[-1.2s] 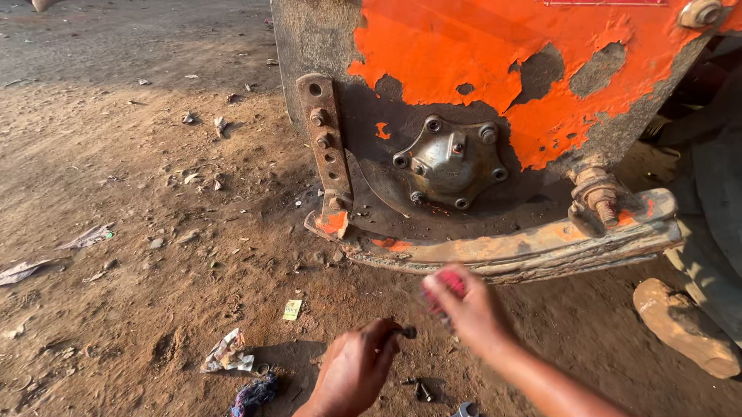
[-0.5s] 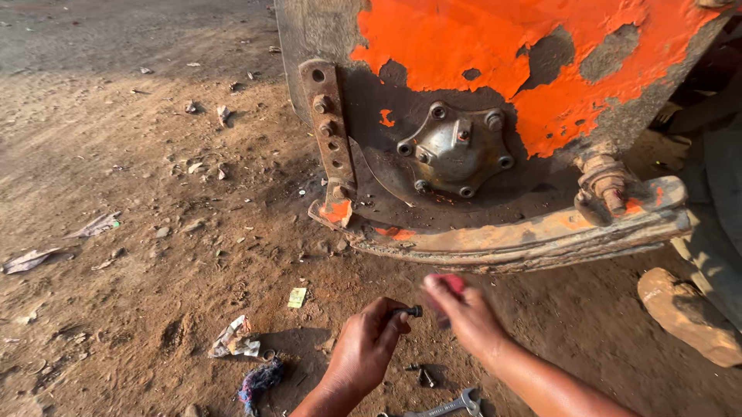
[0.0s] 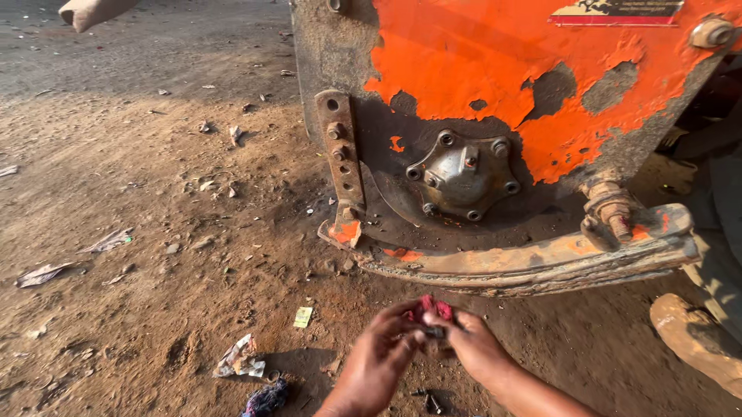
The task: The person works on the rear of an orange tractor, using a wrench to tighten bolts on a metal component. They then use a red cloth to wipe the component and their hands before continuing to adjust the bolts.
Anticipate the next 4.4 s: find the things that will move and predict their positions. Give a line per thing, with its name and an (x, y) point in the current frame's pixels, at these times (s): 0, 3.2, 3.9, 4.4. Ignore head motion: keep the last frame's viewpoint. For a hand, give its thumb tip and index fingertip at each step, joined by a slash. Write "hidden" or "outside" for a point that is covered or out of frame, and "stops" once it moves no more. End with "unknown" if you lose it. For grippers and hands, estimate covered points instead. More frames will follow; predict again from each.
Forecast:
dark hex bolt: (434, 331) hidden hidden (453, 144)
left hand: (411, 330)/(416, 323) (425, 261)/(436, 276) (425, 295)/(427, 305) (426, 298)/(426, 311)
right hand: (428, 310)/(420, 324) (449, 148)/(453, 129) (447, 160)/(449, 136) (440, 153)/(460, 138)

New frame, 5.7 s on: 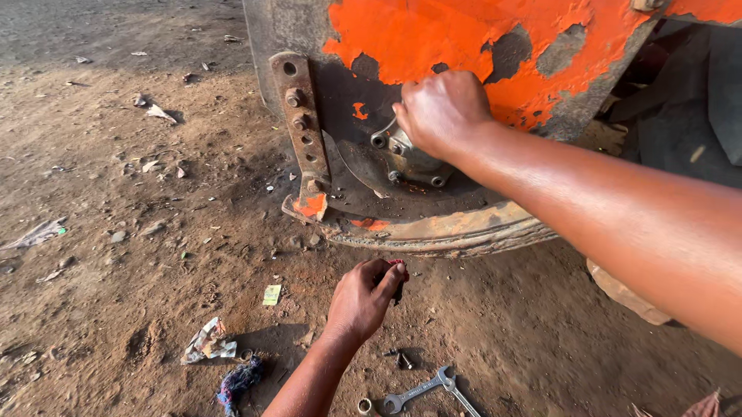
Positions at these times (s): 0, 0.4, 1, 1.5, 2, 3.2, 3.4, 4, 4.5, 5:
red and black cloth: (398, 278) (398, 274) (400, 280) (395, 272) (394, 270) (394, 276) (395, 275) (389, 295) (386, 335) (359, 370)
left hand: (399, 266)/(395, 278) (399, 265)/(392, 276) (401, 269)/(393, 281) (399, 266)/(392, 272) (395, 266)/(390, 276) (397, 266)/(389, 279) (396, 267)/(390, 277) (400, 298)/(394, 290) (395, 337)/(393, 333) (375, 385)/(361, 387)
right hand: (395, 109)/(423, 110) (390, 106)/(421, 102) (393, 104)/(428, 118) (392, 105)/(430, 110) (389, 107)/(421, 107) (392, 109)/(429, 106) (392, 105)/(421, 98) (414, 330)/(438, 329) (413, 374)/(420, 371) (404, 376)/(413, 373)

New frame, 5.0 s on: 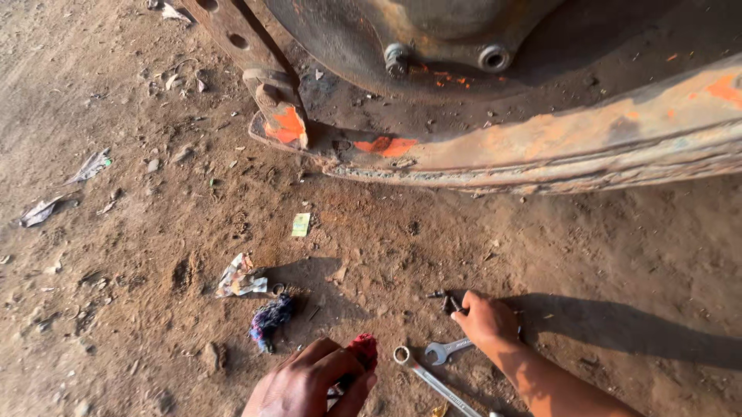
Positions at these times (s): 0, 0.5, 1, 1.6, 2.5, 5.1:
red and black cloth: (361, 352) (373, 316) (305, 260) (292, 285) (324, 264) hidden
dark hex bolt: (454, 303) (430, 286) (356, 245) (289, 275) hidden outside
left hand: (375, 378)/(365, 370) (373, 336)/(377, 310) (310, 281)/(313, 245) (269, 268)/(284, 249) (313, 253)/(324, 249) unknown
right hand: (456, 316)/(468, 313) (424, 290)/(425, 289) (380, 228)/(375, 240) (323, 258)/(316, 250) (308, 291)/(307, 278) (572, 31)/outside

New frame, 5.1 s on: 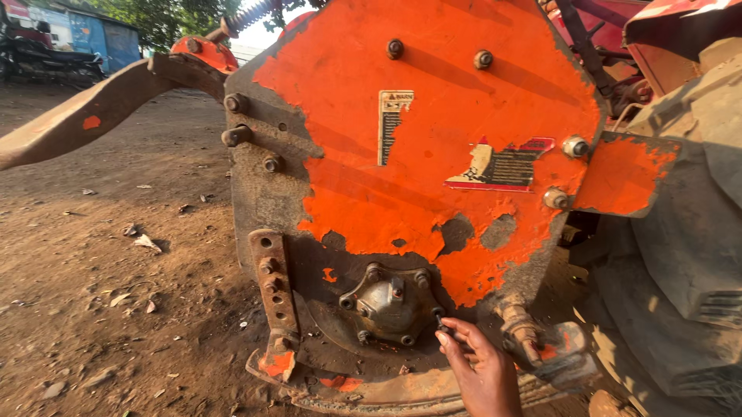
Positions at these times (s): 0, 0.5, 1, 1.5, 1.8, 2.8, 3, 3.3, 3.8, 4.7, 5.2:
dark hex bolt: (442, 327) (440, 325) (441, 319) (443, 320) (446, 312) (447, 312) (443, 311) stops
right hand: (447, 338)/(448, 323) (442, 335)/(445, 318) (435, 326)/(452, 307) (444, 316)/(444, 346) (437, 314)/(452, 340) (438, 314)/(452, 331) (445, 306)/(436, 334) (444, 304)/(445, 325) (453, 301)/(436, 331) (450, 333)/(424, 354) outside

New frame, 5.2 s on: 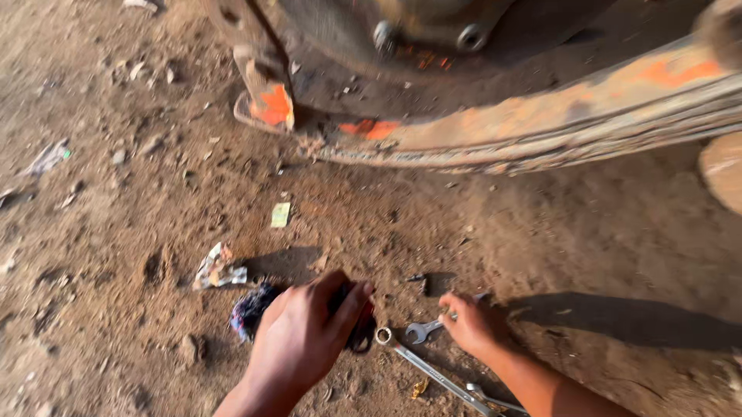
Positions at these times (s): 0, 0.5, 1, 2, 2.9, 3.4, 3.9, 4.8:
red and black cloth: (361, 321) (342, 349) (352, 258) (359, 285) (334, 256) (334, 223) (340, 244) (325, 214)
dark hex bolt: (424, 285) (422, 288) hidden hidden (322, 242) (339, 240) hidden hidden
left hand: (366, 287)/(354, 303) (357, 318)/(338, 337) (348, 243)/(350, 236) (347, 248)/(372, 246) (327, 254)/(322, 255) (317, 228)/(311, 240) (323, 227)/(338, 231) (297, 228)/(304, 217)
right hand: (439, 316)/(442, 304) (418, 296)/(421, 292) (387, 229)/(387, 244) (344, 262)/(367, 258) (367, 221)/(357, 241) (374, 231)/(375, 229) (374, 268)/(366, 251) (380, 209)/(370, 217)

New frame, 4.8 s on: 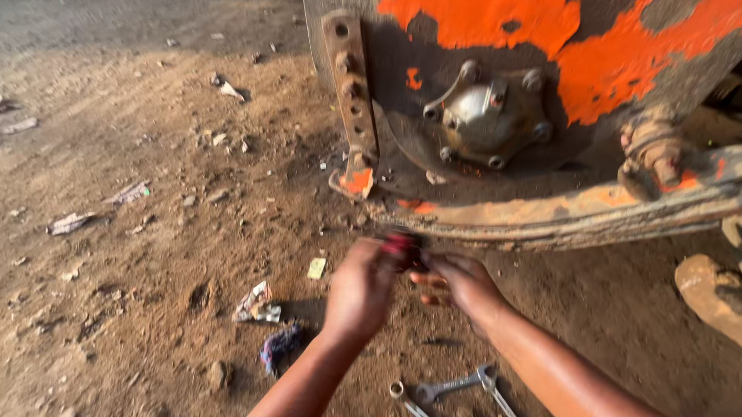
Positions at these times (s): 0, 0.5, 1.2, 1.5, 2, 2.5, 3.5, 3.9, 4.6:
red and black cloth: (401, 249) (414, 258) (399, 256) (390, 268) (397, 264) (403, 269) (415, 268) (421, 263) (424, 265)
dark hex bolt: hidden (425, 259) (418, 252) (471, 214) (504, 182) (497, 169) (495, 164) (503, 170) hidden
left hand: (384, 255)/(384, 249) (416, 272)/(399, 273) (407, 268)/(395, 280) (398, 276)/(391, 270) (411, 267)/(406, 257) (415, 269)/(409, 261) (419, 277)/(410, 272) (428, 273)/(413, 281) (432, 278)/(414, 285)
right hand: (428, 255)/(416, 261) (426, 261)/(415, 266) (421, 254)/(419, 261) (471, 221)/(467, 213) (506, 200)/(511, 184) (495, 187)/(502, 174) (493, 164)/(483, 188) (493, 159)/(500, 181) (493, 162)/(498, 185)

